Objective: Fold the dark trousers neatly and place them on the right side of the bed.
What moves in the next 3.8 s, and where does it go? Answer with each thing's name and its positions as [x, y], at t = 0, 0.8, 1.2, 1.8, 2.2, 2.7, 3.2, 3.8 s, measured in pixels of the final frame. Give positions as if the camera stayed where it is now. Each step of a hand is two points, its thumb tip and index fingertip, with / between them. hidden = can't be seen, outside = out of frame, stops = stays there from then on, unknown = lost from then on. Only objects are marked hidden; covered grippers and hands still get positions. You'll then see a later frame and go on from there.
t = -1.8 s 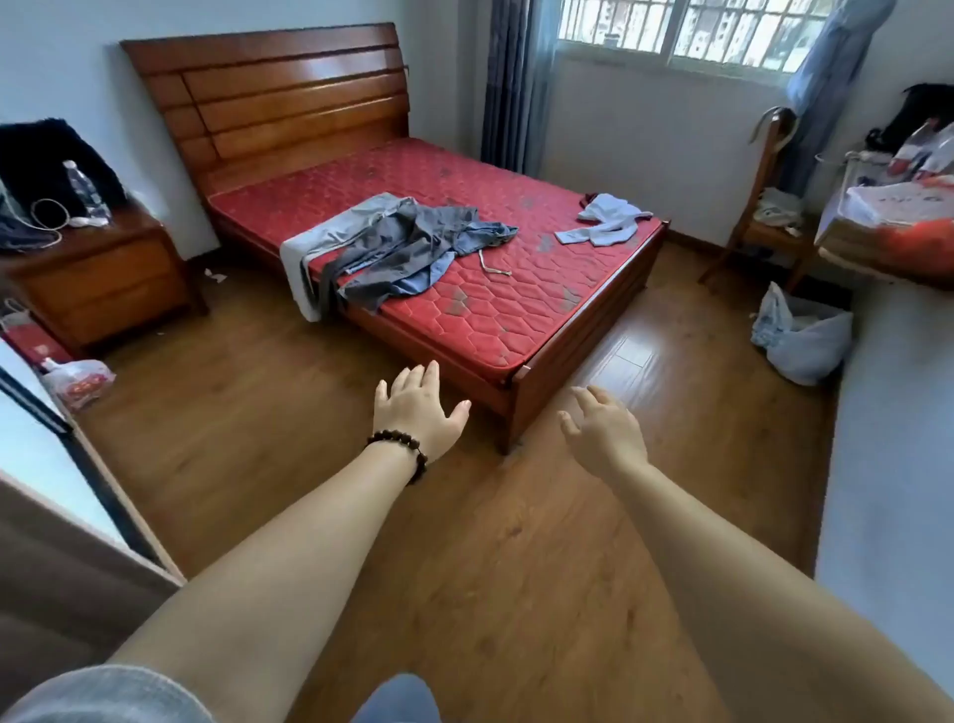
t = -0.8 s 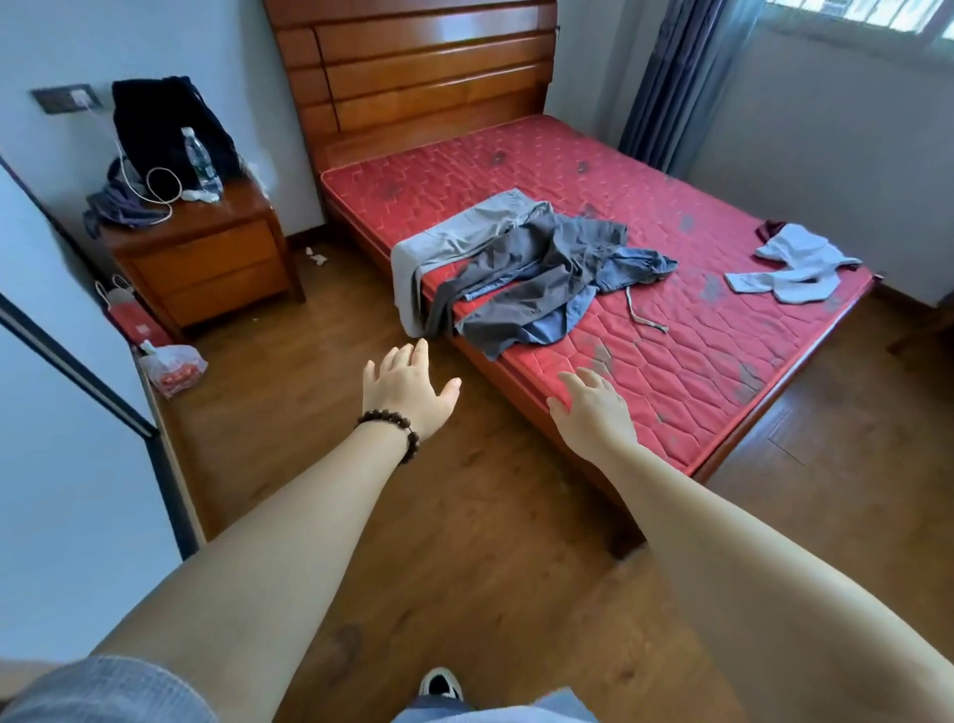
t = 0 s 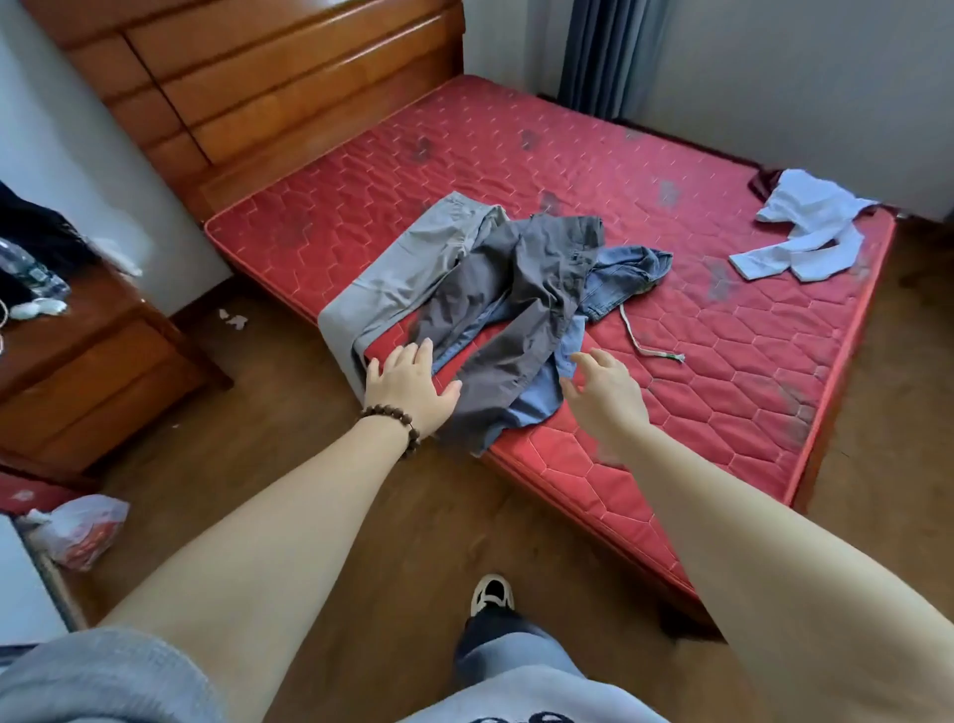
dark grey trousers: [514, 310] [514, 310] [514, 310] [514, 310] [514, 310] [535, 290] [536, 301] [502, 344]
left hand: [456, 375]/[425, 334] [460, 229]/[450, 201] [461, 202]/[461, 180] [505, 210]/[505, 190] [516, 235]/[510, 216] [518, 248]/[510, 243] [522, 266]/[513, 268] [494, 321]/[486, 323]
right hand: [565, 378]/[575, 357] [543, 261]/[555, 257] [522, 226]/[538, 221] [558, 228]/[574, 227] [560, 253]/[573, 247] [564, 267]/[577, 264] [566, 286]/[575, 283] [552, 343]/[556, 346]

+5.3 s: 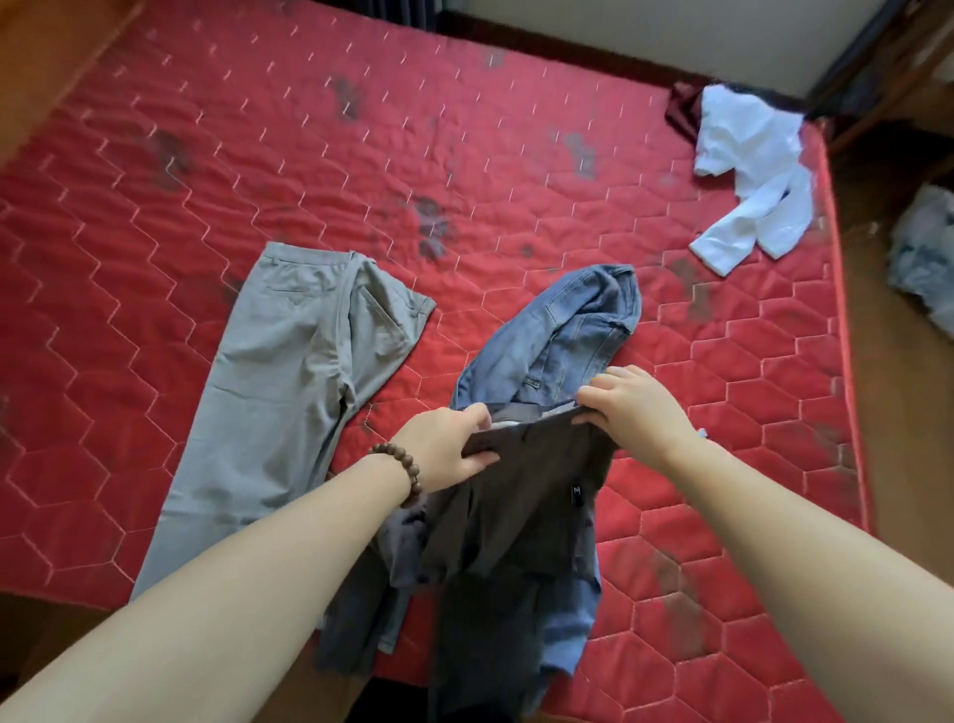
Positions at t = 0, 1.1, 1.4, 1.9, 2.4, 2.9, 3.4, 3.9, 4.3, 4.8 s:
dark grey trousers: [507, 544] outside outside outside hidden hidden hidden hidden hidden hidden

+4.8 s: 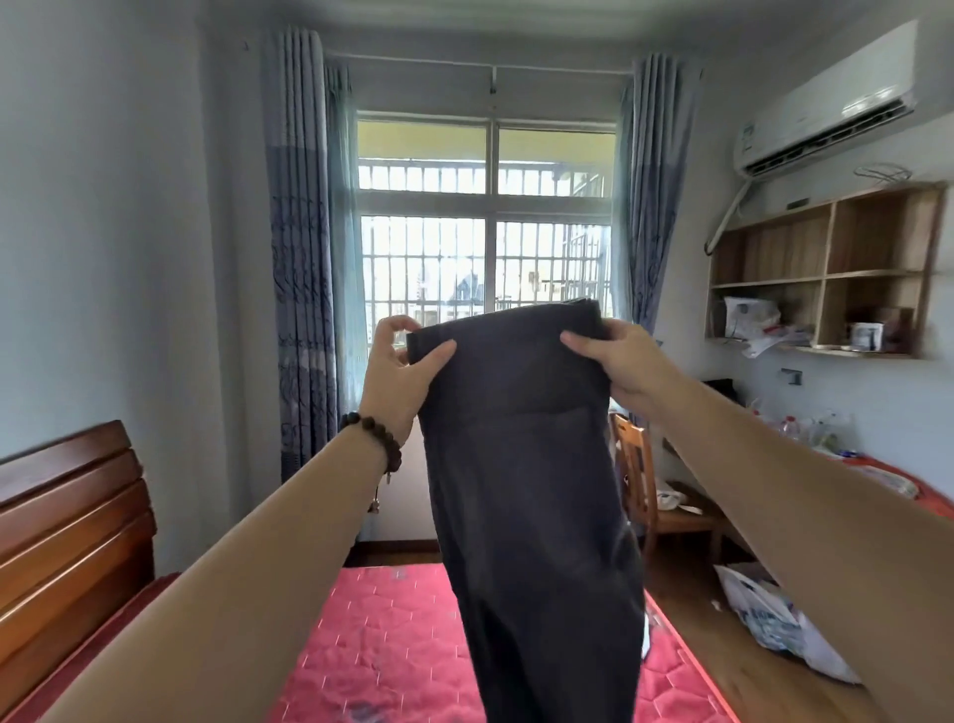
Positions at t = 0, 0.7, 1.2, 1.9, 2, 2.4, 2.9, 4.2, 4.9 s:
dark grey trousers: [537, 529] [544, 536] [525, 545] outside outside outside outside outside outside
left hand: [454, 345]/[426, 330] [488, 372]/[492, 355] [447, 282]/[458, 281] [632, 442]/[581, 433] [647, 442]/[587, 440] outside/[948, 561] outside [734, 686]/[731, 684] [655, 717]/[629, 704]
right hand: [559, 341]/[558, 329] [583, 378]/[586, 358] [603, 280]/[589, 273] outside outside outside outside [853, 713]/[839, 700] outside

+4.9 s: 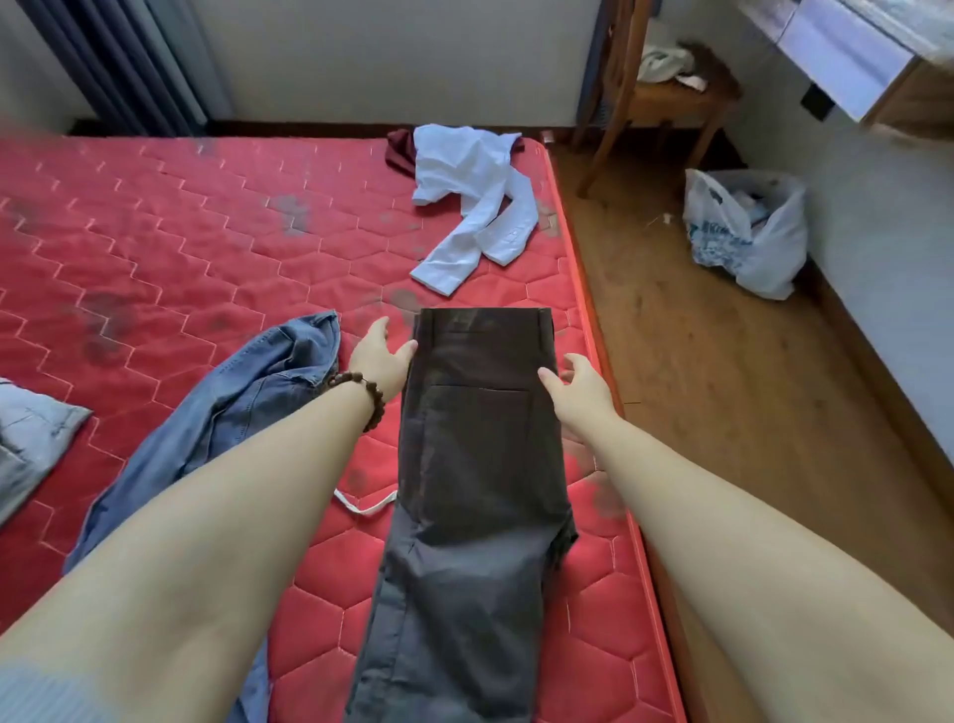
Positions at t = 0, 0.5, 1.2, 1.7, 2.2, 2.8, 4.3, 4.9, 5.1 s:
dark grey trousers: [477, 529] [482, 518] [462, 478] [464, 500] [451, 539] [451, 539] [443, 556] [436, 617] [433, 605]
left hand: [412, 343]/[388, 323] [439, 432]/[437, 404] [412, 370]/[401, 337] [451, 484]/[453, 455] [415, 638]/[421, 586] outside outside outside outside
right hand: [541, 368]/[556, 358] [533, 438]/[550, 401] [506, 365]/[518, 335] [463, 488]/[471, 454] [430, 632]/[443, 580] outside outside outside outside

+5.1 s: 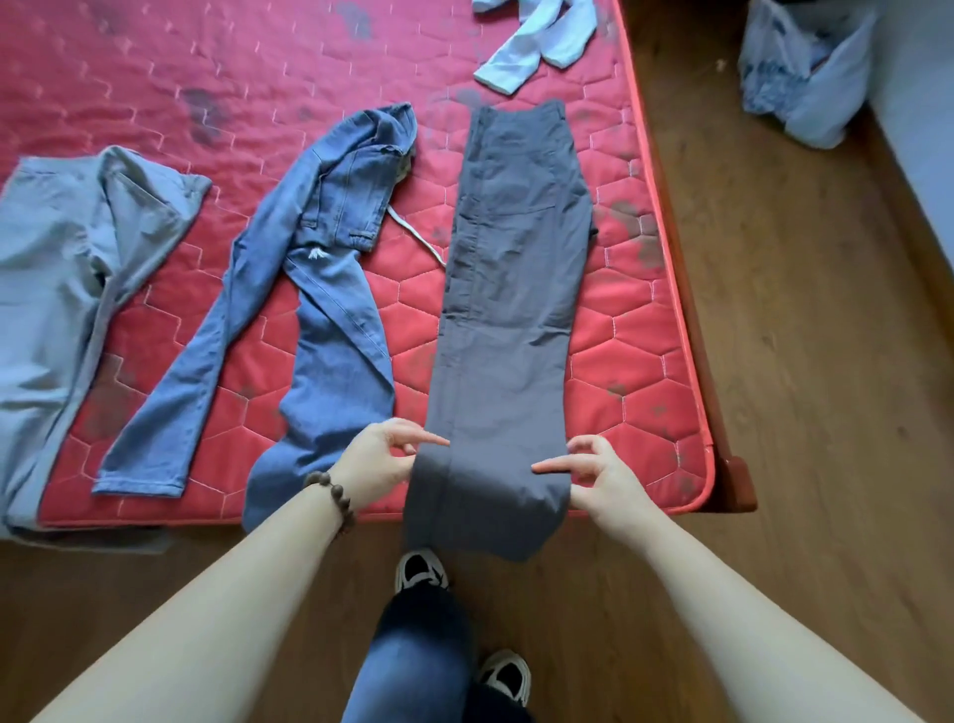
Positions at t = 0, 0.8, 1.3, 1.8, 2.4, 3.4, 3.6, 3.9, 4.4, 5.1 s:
dark grey trousers: [507, 321] [524, 241] [515, 281] [517, 259] stops
left hand: [423, 460]/[445, 441] [487, 174]/[504, 161] [493, 211]/[483, 213] [486, 139]/[482, 139] [475, 171]/[476, 182] [461, 305]/[469, 315] [471, 326]/[476, 330] [478, 336]/[471, 337] [473, 287]/[471, 291] [513, 243]/[511, 218]
right hand: [571, 488]/[535, 469] [573, 202]/[556, 196] [556, 219]/[562, 224] [555, 130]/[560, 121] [547, 161]/[551, 173] [562, 323]/[562, 318] [565, 345]/[569, 337] [575, 343]/[588, 345] [559, 292]/[562, 294] [526, 249]/[523, 227]

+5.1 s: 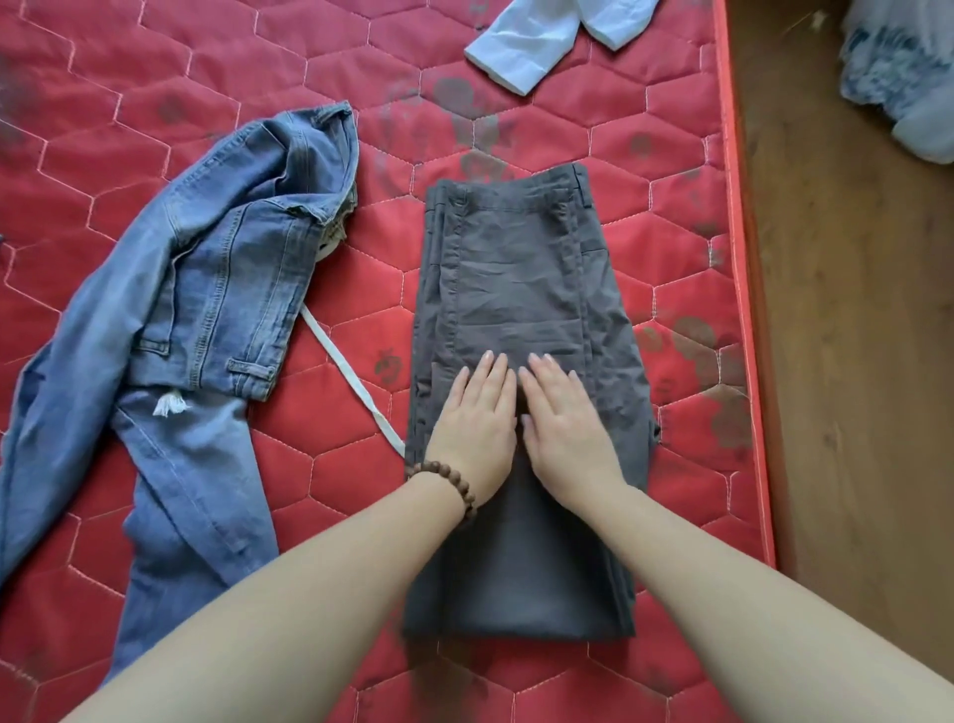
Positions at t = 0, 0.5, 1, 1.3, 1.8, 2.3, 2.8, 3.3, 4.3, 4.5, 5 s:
dark grey trousers: [525, 395] [525, 395] [525, 395] [525, 395] [525, 395] [525, 395] [525, 395] [525, 395] [514, 289] [523, 281] [526, 288]
left hand: [508, 406]/[509, 355] [499, 269]/[486, 219] [506, 272]/[492, 216] [503, 295]/[494, 243] [503, 474]/[510, 418] [493, 593]/[493, 523] [470, 475]/[468, 415] [420, 451]/[458, 417] [445, 286]/[449, 285] [448, 269]/[454, 262] [514, 302]/[503, 248]
right hand: [531, 414]/[528, 370] [511, 267]/[523, 223] [514, 255]/[525, 208] [510, 296]/[522, 250] [516, 483]/[529, 424] [520, 590]/[527, 521] [561, 477]/[557, 421] [633, 454]/[606, 410] [584, 300]/[581, 307] [603, 303]/[603, 293] [615, 291]/[616, 291]

